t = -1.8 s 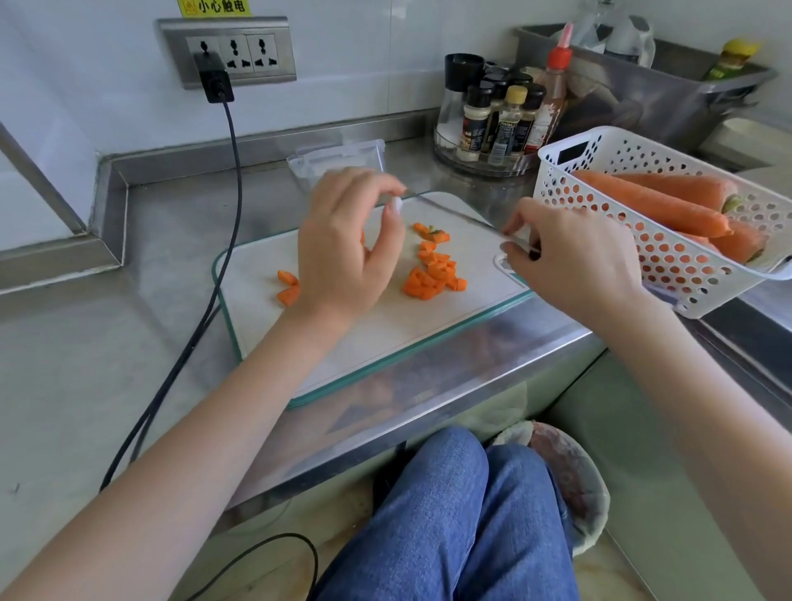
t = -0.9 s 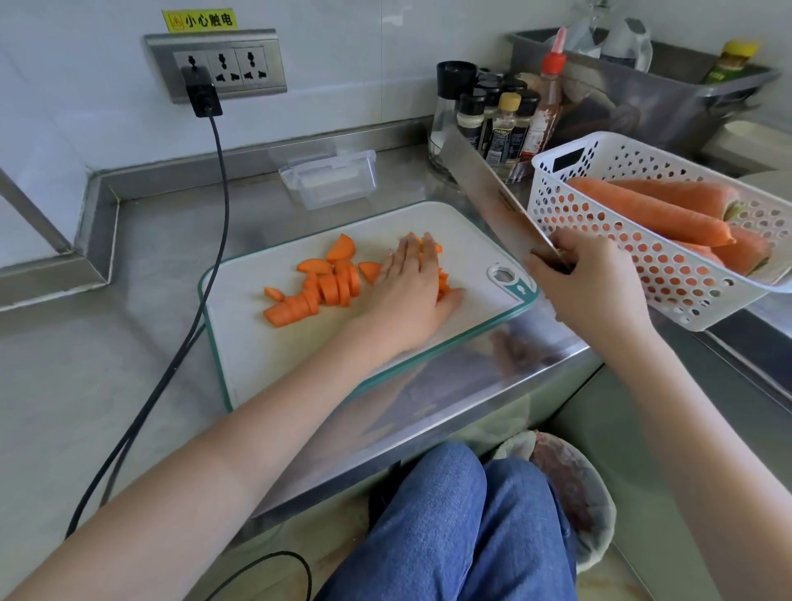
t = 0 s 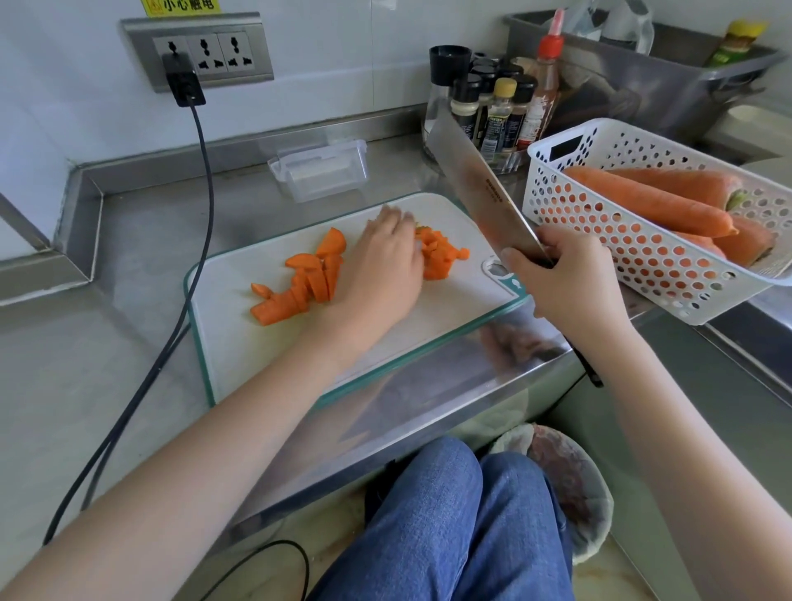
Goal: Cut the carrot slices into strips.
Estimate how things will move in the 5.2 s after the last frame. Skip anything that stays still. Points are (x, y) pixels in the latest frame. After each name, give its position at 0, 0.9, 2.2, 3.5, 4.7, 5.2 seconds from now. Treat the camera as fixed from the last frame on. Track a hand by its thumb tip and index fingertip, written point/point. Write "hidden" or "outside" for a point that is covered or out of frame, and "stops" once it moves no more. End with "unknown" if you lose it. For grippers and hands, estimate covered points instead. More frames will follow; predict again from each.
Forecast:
cleaver with black handle: (493, 204) (419, 233) (400, 263) (402, 256) (432, 246) (421, 250)
stack of carrot slices: (321, 280) (341, 286) (354, 308) (358, 307) (367, 312) (365, 299)
left hand: (416, 234)/(405, 205) (362, 299)/(356, 271) (369, 333)/(363, 294) (378, 331)/(370, 278) (390, 290)/(392, 265) (397, 329)/(393, 265)
right hand: (507, 248)/(518, 264) (443, 273)/(454, 288) (425, 302)/(438, 315) (422, 289)/(426, 306) (447, 274)/(456, 290) (442, 279)/(439, 286)

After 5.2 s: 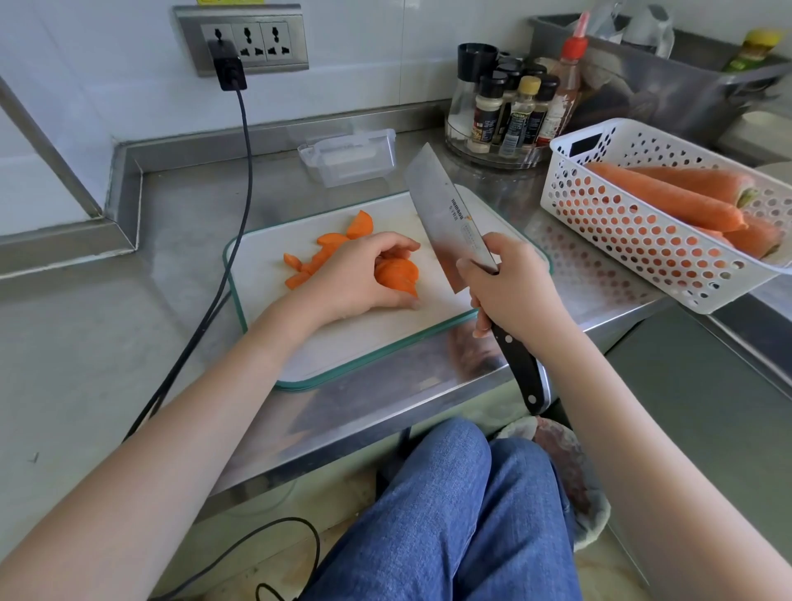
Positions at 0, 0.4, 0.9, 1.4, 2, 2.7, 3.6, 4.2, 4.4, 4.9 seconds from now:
cleaver with black handle: (450, 230) (437, 243) (431, 236) (421, 236) (435, 218) (409, 236) (417, 235) (400, 239) (403, 240) (407, 240)
left hand: (423, 305)/(421, 245) (411, 301)/(403, 267) (426, 286)/(406, 265) (415, 287)/(400, 277) (413, 287)/(404, 270) (408, 288)/(396, 278) (411, 294)/(392, 279) (410, 294)/(393, 279) stops
right hand: (468, 259)/(466, 265) (452, 261)/(453, 269) (449, 253)/(454, 260) (439, 264)/(445, 263) (452, 236)/(457, 242) (438, 271)/(439, 270) (438, 257)/(446, 259) (431, 278)/(431, 280) (431, 277)/(435, 280) (441, 277)/(437, 275)

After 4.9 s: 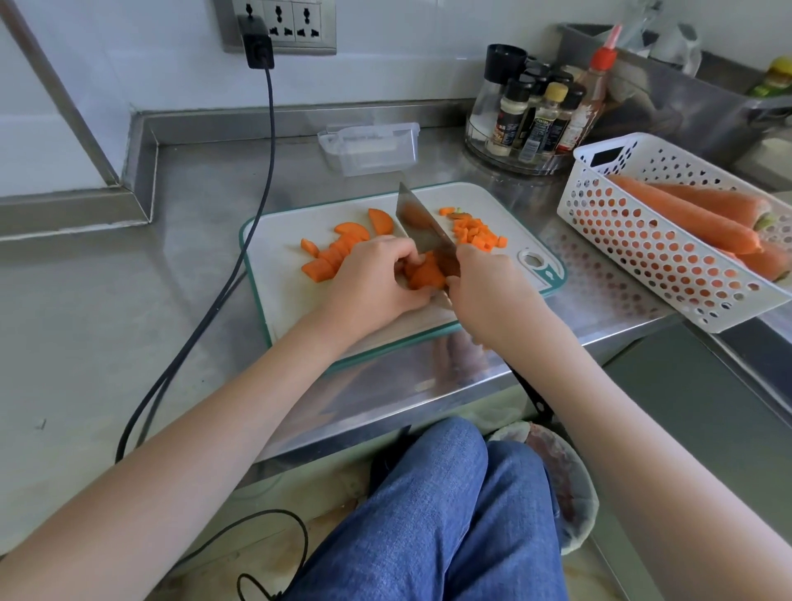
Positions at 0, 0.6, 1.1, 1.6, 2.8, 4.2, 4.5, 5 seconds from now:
cleaver with black handle: (428, 235) (467, 224) (454, 236) (440, 238) (435, 222) (437, 242) (477, 222) (441, 233)
left hand: (430, 289)/(415, 278) (438, 286)/(425, 271) (439, 286)/(424, 272) (439, 286)/(424, 276) (436, 283)/(426, 274) (435, 276)/(434, 265) (437, 279)/(431, 261) (426, 275)/(426, 265)
right hand: (459, 275)/(454, 274) (489, 249)/(501, 258) (474, 259)/(481, 267) (465, 281)/(467, 279) (450, 251)/(452, 238) (454, 267)/(463, 270) (492, 241)/(500, 249) (462, 254)/(470, 261)

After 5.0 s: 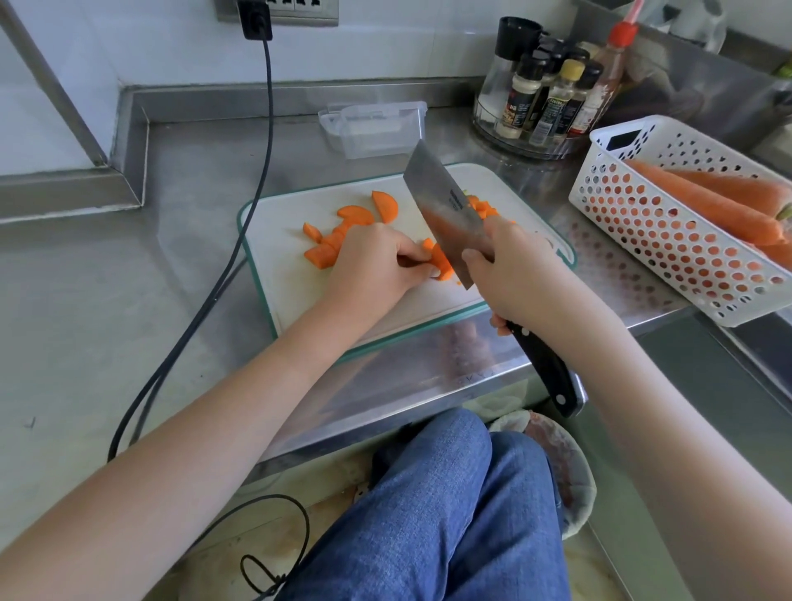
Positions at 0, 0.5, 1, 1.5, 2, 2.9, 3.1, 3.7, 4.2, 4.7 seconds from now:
cleaver with black handle: (452, 221) (459, 227) (493, 212) (505, 213) (492, 218) (458, 222) (452, 223) (470, 210) (453, 223) (446, 225)
stack of carrot slices: (441, 260) (454, 277) (456, 283) (429, 271) (428, 268) (439, 263) stops
left hand: (434, 264)/(434, 253) (436, 263)/(434, 262) (481, 326)/(467, 264) (475, 305)/(457, 237) (449, 290)/(449, 246) (440, 266)/(434, 255) (439, 265)/(437, 253) (442, 270)/(431, 257) stops
right hand: (474, 243)/(482, 250) (475, 256)/(487, 263) (504, 237)/(507, 240) (515, 239)/(513, 233) (501, 243)/(502, 245) (480, 246)/(492, 256) (473, 247)/(481, 256) (489, 235)/(510, 243) (473, 248)/(481, 255) (470, 260)/(476, 261)

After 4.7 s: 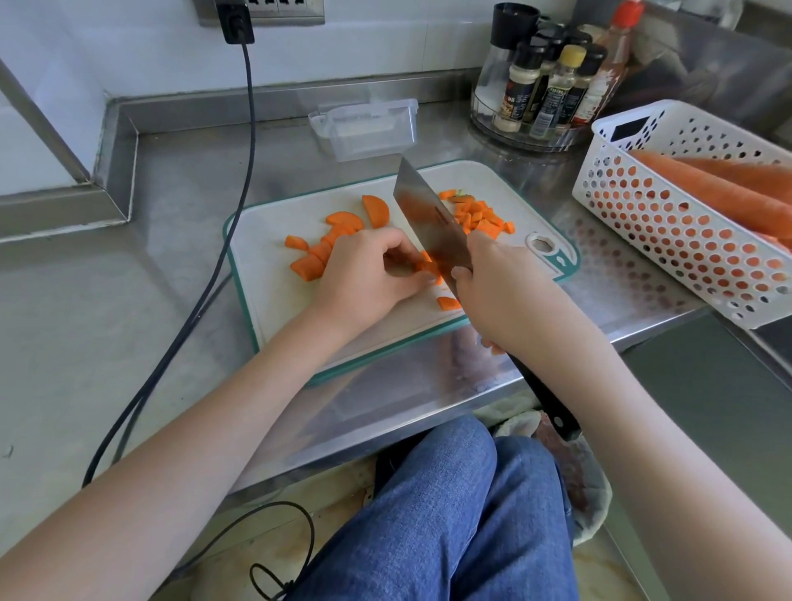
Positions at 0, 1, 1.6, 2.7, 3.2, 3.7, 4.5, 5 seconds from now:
cleaver with black handle: (436, 230) (447, 227) (447, 236) (441, 240) (504, 204) (528, 215) (548, 217) (530, 218)
stack of carrot slices: (429, 268) (434, 270) (429, 265) (430, 264) (441, 258) (467, 247) (468, 233) (455, 229)
pile of chopped carrot pieces: (478, 216) (478, 216) (478, 216) (478, 216) (478, 216) (482, 209) (516, 201) (497, 212)
left hand: (433, 272)/(420, 263) (432, 275)/(424, 265) (430, 270)/(406, 252) (439, 276)/(423, 264) (402, 257)/(421, 239) (503, 273)/(473, 197) (481, 248)/(492, 226) (471, 238)/(474, 226)
right hand: (462, 266)/(468, 267) (467, 254)/(478, 262) (470, 259)/(481, 269) (459, 271)/(471, 273) (519, 231)/(515, 229) (539, 242)/(532, 252) (561, 249)/(553, 256) (538, 250)/(539, 260)

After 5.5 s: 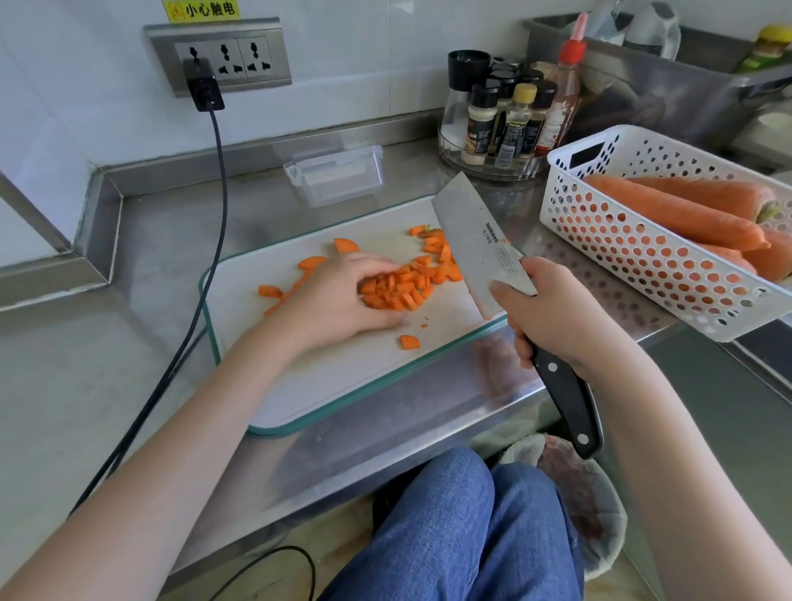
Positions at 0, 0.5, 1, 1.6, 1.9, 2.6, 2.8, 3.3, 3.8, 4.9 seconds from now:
cleaver with black handle: (485, 252) (470, 259) (435, 264) (395, 286) (436, 272) (426, 278) (430, 276) (448, 269) (396, 301) (384, 292)
stack of carrot slices: (394, 290) (395, 285) (376, 296) (360, 305) (382, 303) (379, 312) (378, 314) (396, 337) (357, 328) (359, 331)
left hand: (408, 317)/(402, 265) (404, 301)/(407, 262) (342, 324)/(361, 270) (375, 331)/(361, 287) (377, 303)/(366, 265) (370, 322)/(373, 300) (387, 336)/(377, 298) (425, 352)/(423, 337) (370, 342)/(367, 306) (322, 270)/(318, 272)
right hand: (497, 282)/(498, 286) (482, 287)/(488, 297) (454, 291)/(456, 305) (418, 312)/(429, 326) (455, 304)/(464, 322) (444, 307)/(452, 324) (450, 305)/(455, 322) (461, 300)/(467, 317) (418, 328)/(428, 343) (407, 321)/(422, 333)

